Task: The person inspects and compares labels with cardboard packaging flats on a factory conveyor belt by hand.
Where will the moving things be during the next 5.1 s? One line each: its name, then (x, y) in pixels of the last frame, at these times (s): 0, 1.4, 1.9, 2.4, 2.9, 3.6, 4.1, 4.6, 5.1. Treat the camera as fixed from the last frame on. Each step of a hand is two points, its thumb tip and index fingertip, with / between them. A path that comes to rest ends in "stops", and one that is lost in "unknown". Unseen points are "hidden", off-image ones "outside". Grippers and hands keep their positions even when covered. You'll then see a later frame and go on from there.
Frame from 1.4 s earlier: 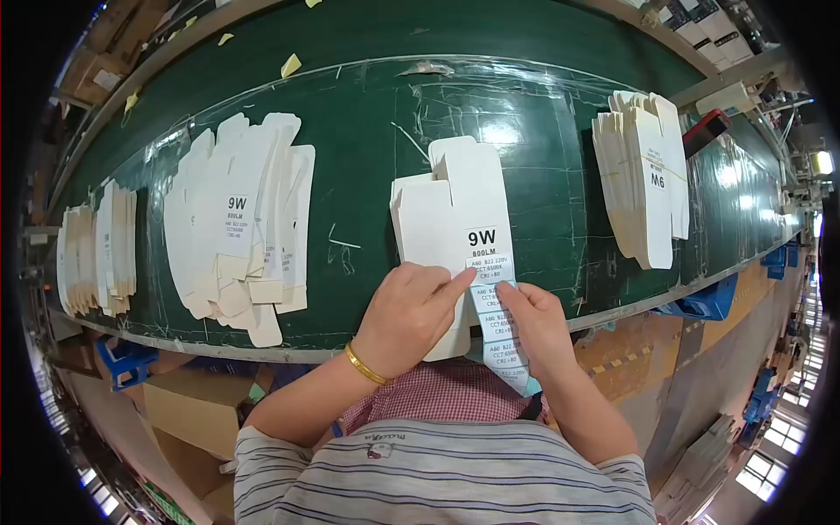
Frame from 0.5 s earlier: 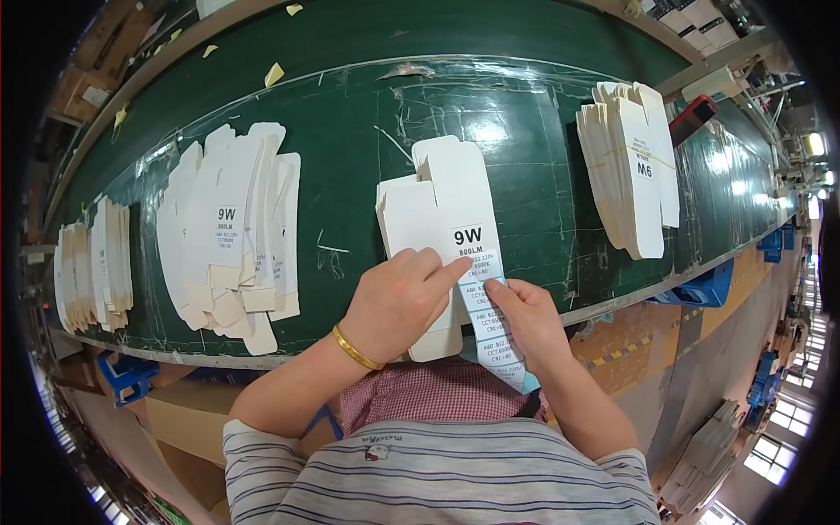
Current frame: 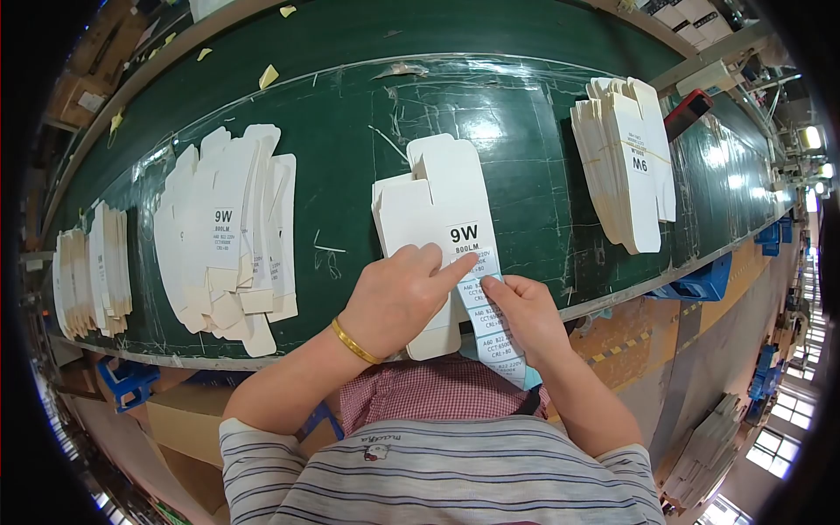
strip of labels on blue backing: (491, 322) (507, 370) (492, 391) (505, 411) (477, 395) (505, 403) (497, 402) (493, 373) (494, 371)
white 9W carton flat: (434, 234) (436, 226) (224, 246) (218, 231) stops
left hand: (438, 284)/(468, 260) (469, 300)/(464, 292) (252, 349)/(246, 329) (474, 418)/(480, 378) (474, 413)/(467, 366) (469, 409)/(467, 375) (478, 388)/(480, 357) (475, 361)/(479, 338) (470, 353)/(469, 336)
right hand: (485, 283)/(474, 294) (497, 400)/(492, 380) (479, 411)/(475, 386) (490, 416)/(484, 398) (487, 414)/(484, 404) (504, 410)/(506, 391) (494, 382)/(490, 363) (492, 355)/(489, 343) (496, 347)/(493, 340)

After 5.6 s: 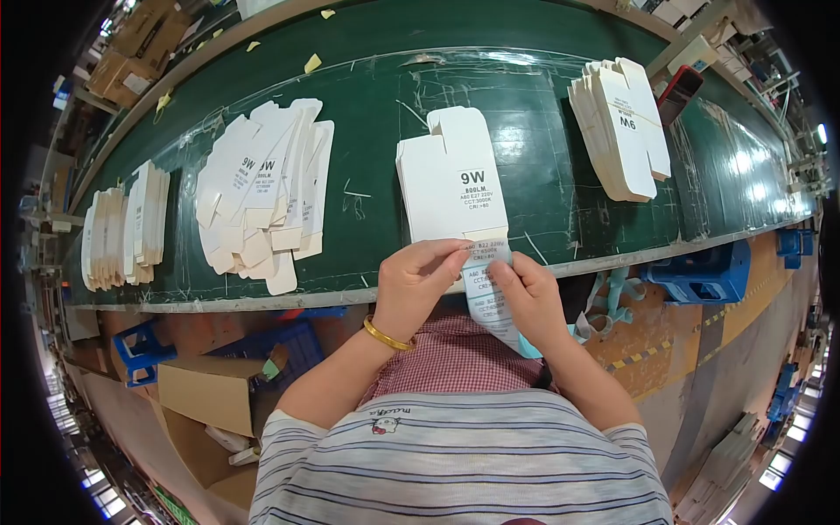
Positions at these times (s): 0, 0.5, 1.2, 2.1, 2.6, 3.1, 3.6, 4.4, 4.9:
strip of labels on blue backing: (488, 295) (494, 260) (493, 256) (505, 321) (508, 341) (490, 325) (502, 313) (494, 272) (492, 259)
white 9W carton flat: (453, 184) (453, 184) (453, 184) (453, 184) (451, 184) (244, 181) stops
left hand: (460, 259)/(462, 248) (437, 233)/(455, 209) (441, 228)/(461, 203) (458, 240)/(477, 211) (473, 236)/(466, 230) (400, 299)/(406, 262) (483, 303)/(491, 283) (433, 226)/(445, 201) (436, 230)/(457, 203)
right hand: (493, 266)/(487, 270) (492, 213)/(482, 229) (490, 214)/(482, 228) (507, 301)/(499, 305) (511, 311)/(502, 314) (491, 301)/(496, 304) (500, 299)/(507, 300) (494, 232)/(483, 243) (489, 217)/(478, 227)

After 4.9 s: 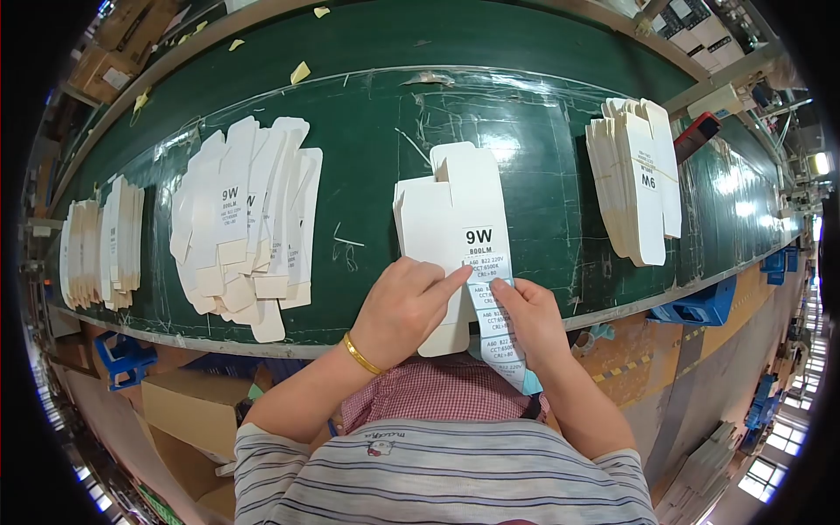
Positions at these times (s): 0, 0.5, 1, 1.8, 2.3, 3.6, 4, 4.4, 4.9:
strip of labels on blue backing: (496, 325) (494, 324) (496, 325) (501, 396) (499, 399) (500, 383) (493, 348) (494, 328) (493, 326)
white 9W carton flat: (453, 239) (453, 239) (453, 239) (450, 236) (247, 227) (221, 209) stops
left hand: (439, 297)/(465, 272) (445, 293)/(464, 268) (447, 288)/(481, 260) (477, 304)/(490, 290) (255, 299)/(255, 282) (479, 368)/(483, 351) (442, 305)/(452, 281) (439, 297)/(466, 276) (445, 291)/(469, 268)
right hand: (496, 282)/(482, 289) (494, 280)/(482, 289) (492, 284)/(482, 295) (511, 377)/(499, 377) (511, 386)/(500, 380) (503, 368)/(500, 365) (496, 318)/(484, 323) (493, 286)/(481, 297) (493, 285)/(481, 296)

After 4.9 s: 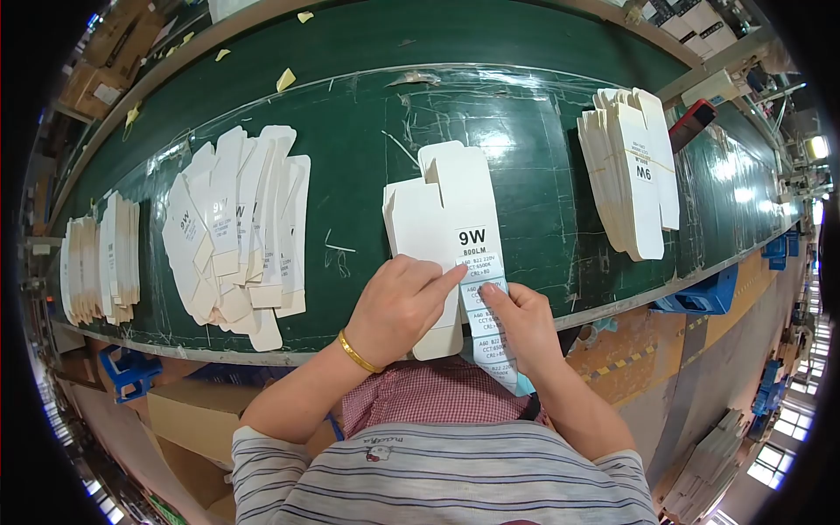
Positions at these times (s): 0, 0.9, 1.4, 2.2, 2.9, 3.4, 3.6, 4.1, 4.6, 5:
strip of labels on blue backing: (488, 328) (490, 328) (503, 373) (495, 401) (511, 424) (506, 406) (505, 394) (485, 370) (485, 336) (490, 333)
white 9W carton flat: (445, 240) (445, 240) (445, 240) (350, 177) (217, 220) stops
left hand: (436, 295)/(460, 271) (444, 288)/(475, 265) (450, 308)/(475, 287) (336, 321)/(341, 311) (489, 425)/(500, 401) (493, 404)/(504, 383) (483, 380)/(489, 362) (460, 338)/(472, 319) (432, 311)/(455, 288) (435, 307)/(458, 282)
right hand: (486, 286)/(474, 298) (486, 316)/(481, 324) (513, 377)/(503, 378) (505, 398)/(496, 401) (508, 405)/(507, 385) (502, 385)/(515, 384) (500, 379)/(510, 374) (488, 359)/(475, 346) (484, 296)/(468, 301) (486, 295)/(472, 302)

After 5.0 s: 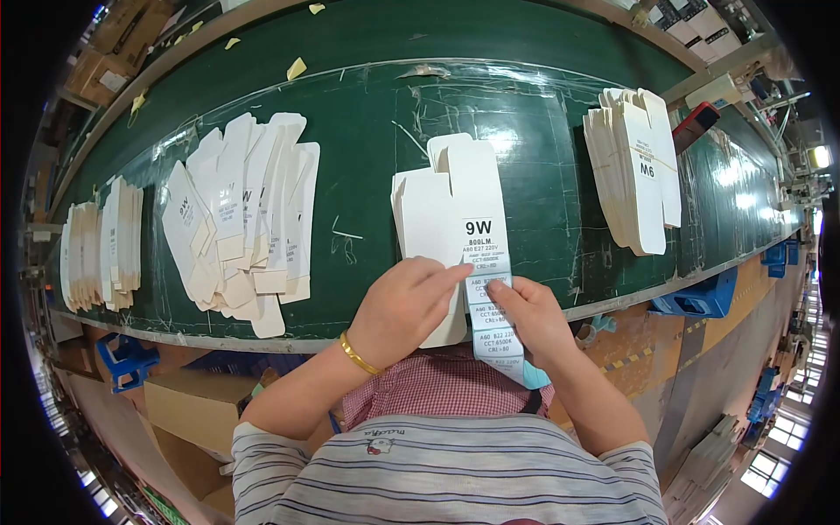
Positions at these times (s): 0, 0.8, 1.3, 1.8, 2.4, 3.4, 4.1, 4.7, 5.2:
strip of labels on blue backing: (495, 322) (490, 331) (502, 312) (502, 308) (506, 308) (506, 331) (516, 399) (502, 461) (508, 397)
white 9W carton flat: (451, 232) (451, 232) (451, 232) (451, 232) (451, 232) (451, 232) (455, 219) (204, 214) (204, 214)
left hand: (442, 293)/(466, 269) (465, 305)/(469, 287) (447, 288)/(465, 266) (447, 286)/(469, 262) (450, 284)/(474, 256) (464, 276)/(493, 258) (505, 293)/(509, 259) (421, 296)/(447, 278) (366, 370)/(376, 350)
right hand: (492, 284)/(478, 291) (493, 302)/(490, 304) (500, 263)/(490, 275) (500, 259)/(491, 275) (501, 259)/(493, 277) (526, 325)/(505, 326) (514, 398)/(512, 394) (478, 381)/(475, 370) (533, 399)/(533, 396)

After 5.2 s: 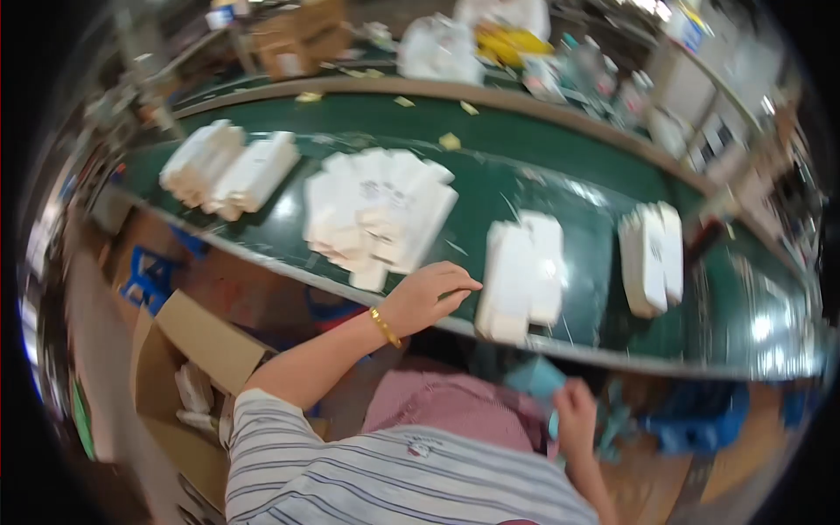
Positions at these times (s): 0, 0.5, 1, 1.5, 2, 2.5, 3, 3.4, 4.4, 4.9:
strip of labels on blue backing: (533, 391) (569, 361) (560, 362) (550, 353) (553, 341) (546, 337) (550, 332) stops
left hand: (460, 293)/(474, 281) (549, 341)/(574, 329) (542, 347)/(557, 338) (545, 341)/(551, 327) (542, 328)/(548, 316) (539, 305)/(543, 300) (518, 287)/(529, 275) (517, 296)/(538, 282) (522, 292)/(543, 274) (524, 290)/(543, 275)
right hand: (552, 396)/(552, 396) (582, 362)/(576, 352) (568, 351)/(570, 343) (559, 339)/(561, 337) (564, 328)/(564, 327) (550, 326)/(546, 329) (557, 303)/(551, 318) stops

